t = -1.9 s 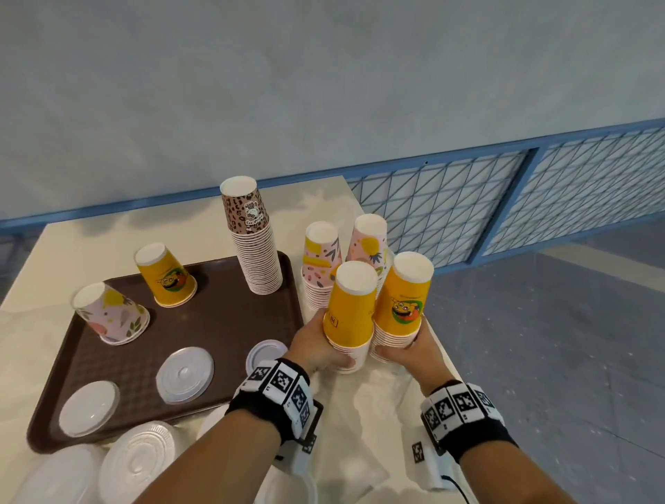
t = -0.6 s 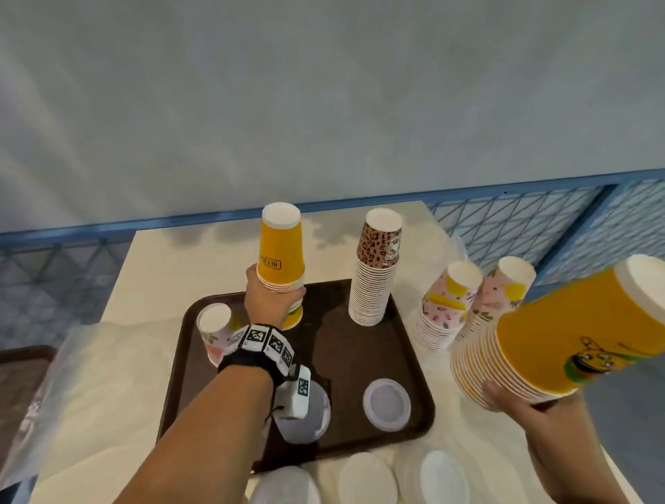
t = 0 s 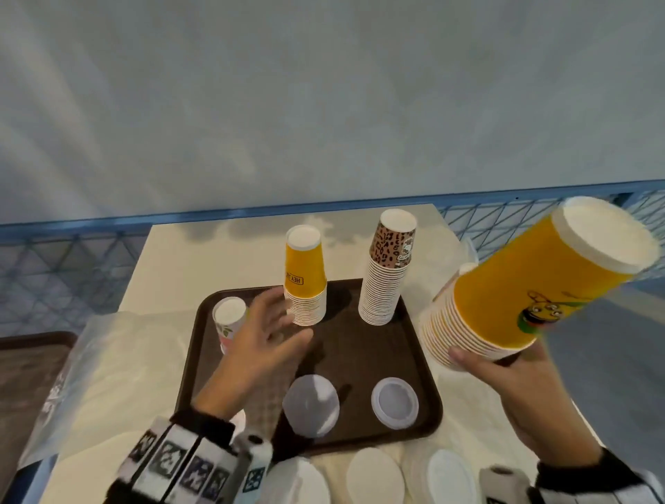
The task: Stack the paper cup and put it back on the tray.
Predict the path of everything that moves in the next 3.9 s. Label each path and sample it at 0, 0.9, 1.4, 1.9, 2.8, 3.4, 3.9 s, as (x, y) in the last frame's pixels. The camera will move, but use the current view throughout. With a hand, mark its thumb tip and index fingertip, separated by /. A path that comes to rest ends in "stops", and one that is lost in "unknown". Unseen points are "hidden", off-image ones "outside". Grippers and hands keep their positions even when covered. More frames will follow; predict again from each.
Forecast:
yellow paper cup stack: (530, 286) (359, 246) (302, 232) stops
pink fruit-print cup stack: (460, 303) (460, 303) (460, 303) (460, 303) (460, 301) (345, 269) (218, 278)
pink fruit-print cup stack: (509, 300) (509, 300) (509, 300) (509, 300) (505, 292) (501, 247) (507, 278)

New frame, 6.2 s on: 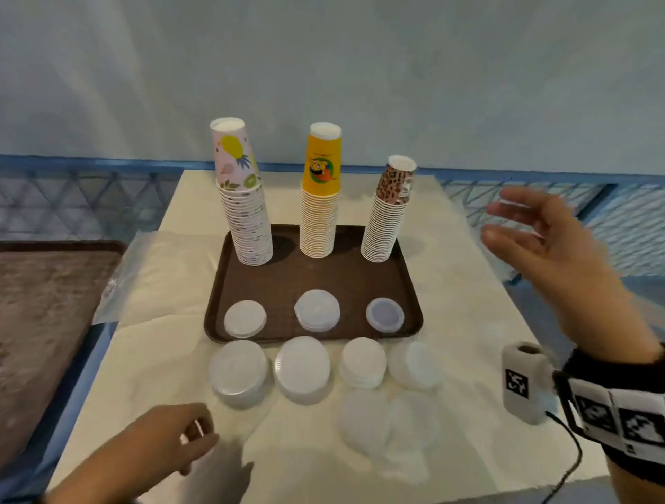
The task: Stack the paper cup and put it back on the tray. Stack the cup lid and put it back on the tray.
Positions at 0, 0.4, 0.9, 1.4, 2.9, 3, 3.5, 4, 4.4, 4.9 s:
small translucent lid stack: (365, 420) (365, 420) (369, 425) (373, 313) (381, 272) stops
small translucent lid stack: (414, 421) (414, 421) (413, 427) (446, 393) (383, 310) stops

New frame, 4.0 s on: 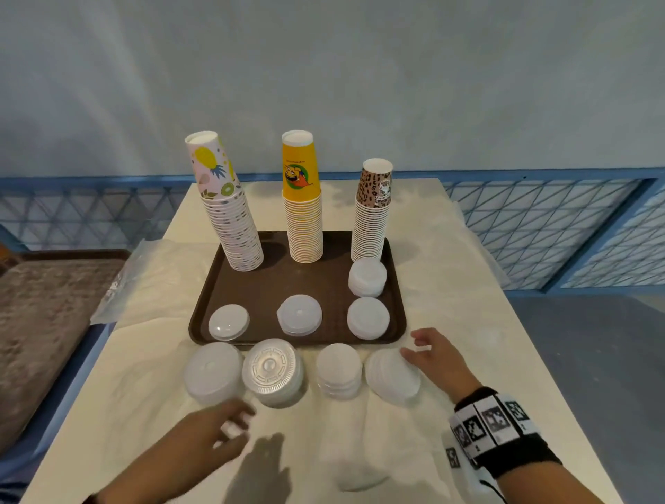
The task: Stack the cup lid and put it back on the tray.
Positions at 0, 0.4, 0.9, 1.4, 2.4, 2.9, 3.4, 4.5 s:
white lid stack: (339, 370) (346, 371) (348, 378) (347, 386) (241, 278) (242, 277) (244, 271) (244, 271)
white lid stack: (394, 375) (391, 374) (389, 383) (390, 376) (319, 334) (266, 299) hidden (224, 311)

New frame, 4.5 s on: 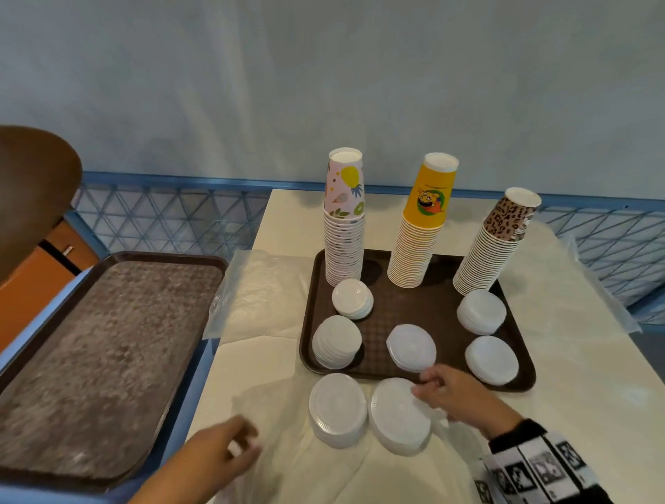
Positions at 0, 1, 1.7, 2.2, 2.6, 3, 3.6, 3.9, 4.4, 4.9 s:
yellow paper cup stack: (408, 270) (408, 270) (408, 270) (408, 270) (408, 270) (408, 270) (425, 260) (436, 253) (413, 252) (423, 230)
yellow paper cup stack: (428, 200) (428, 200) (428, 200) (428, 200) (428, 200) (428, 200) (424, 196) (422, 194) (392, 201) (432, 151)
large clear lid stack: (400, 415) (408, 385) (419, 350) stops
large clear lid stack: (338, 409) (343, 421) (369, 333) hidden hidden hidden (417, 302) stops

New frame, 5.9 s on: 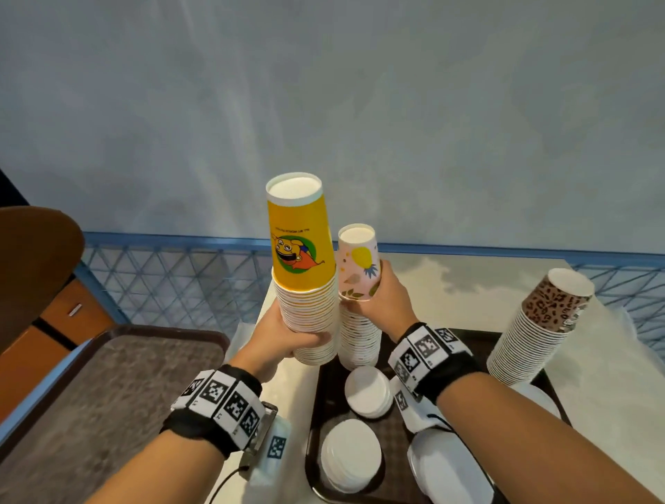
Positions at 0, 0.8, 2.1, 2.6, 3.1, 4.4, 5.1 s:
yellow paper cup stack: (314, 344) (353, 343) stops
yellow paper cup stack: (301, 246) (361, 276) (356, 278) stops
pink fruit-print cup stack: (359, 346) (429, 346) stops
pink fruit-print cup stack: (359, 269) (447, 271) stops
white lid stack: (350, 454) (350, 454) (350, 454) (392, 472) (350, 460) (360, 465) (431, 471)
large clear lid stack: (449, 470) (449, 470) (479, 457) (348, 403) (295, 412) (306, 442) (357, 455)
left hand: (331, 341)/(319, 301) (376, 340)/(353, 307) (495, 475)/(449, 420) (354, 401)/(333, 392) (297, 408)/(284, 399) (307, 440)/(291, 421) (367, 450)/(344, 438)
right hand: (337, 303)/(364, 270) (423, 300)/(452, 268) (477, 449)/(487, 432) (399, 480)/(408, 424) (349, 480)/(365, 417) (355, 489)/(351, 423) (416, 497)/(417, 418)

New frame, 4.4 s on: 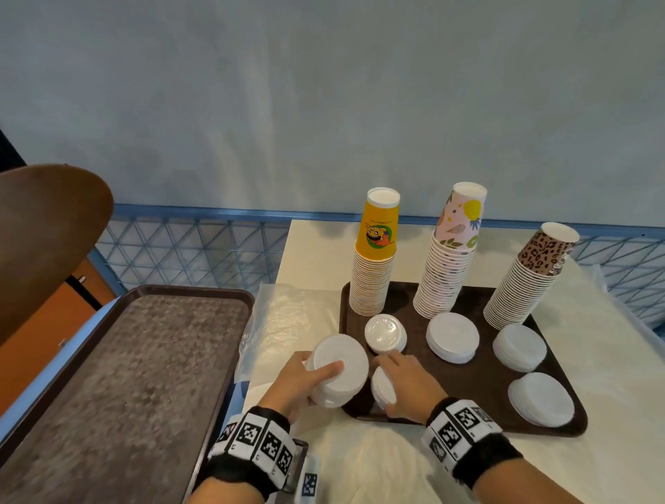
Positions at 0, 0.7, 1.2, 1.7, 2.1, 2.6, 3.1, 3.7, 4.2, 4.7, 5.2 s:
white lid stack: (386, 334) (386, 334) (386, 334) (386, 334) (386, 334) (386, 334) (386, 334) (384, 334) (429, 337) (440, 339) (443, 337)
white lid stack: (383, 387) (440, 389) (457, 391) stops
large clear lid stack: (338, 369) (382, 379) (380, 374) stops
large clear lid stack: (452, 337) (452, 337) (452, 337) (452, 337) (452, 337) (452, 336) (451, 299) (342, 311) (362, 324) (372, 329) (371, 328)
left hand: (340, 366)/(321, 356) (390, 374)/(367, 369) (460, 382)/(438, 356) (454, 365)/(451, 374) (449, 366)/(449, 377) (448, 325)/(426, 325) (446, 293)/(431, 291) (340, 301)/(325, 303) (362, 316)/(343, 316) (362, 310)/(339, 300) (434, 328)/(419, 332)
right hand: (379, 406)/(372, 358) (431, 409)/(429, 352) (470, 387)/(467, 371) (468, 371)/(478, 383) (463, 369)/(469, 378) (462, 334)/(475, 328) (456, 293)/(457, 288) (382, 322)/(368, 306) (431, 330)/(413, 315) (446, 331)/(432, 316) (459, 324)/(455, 328)

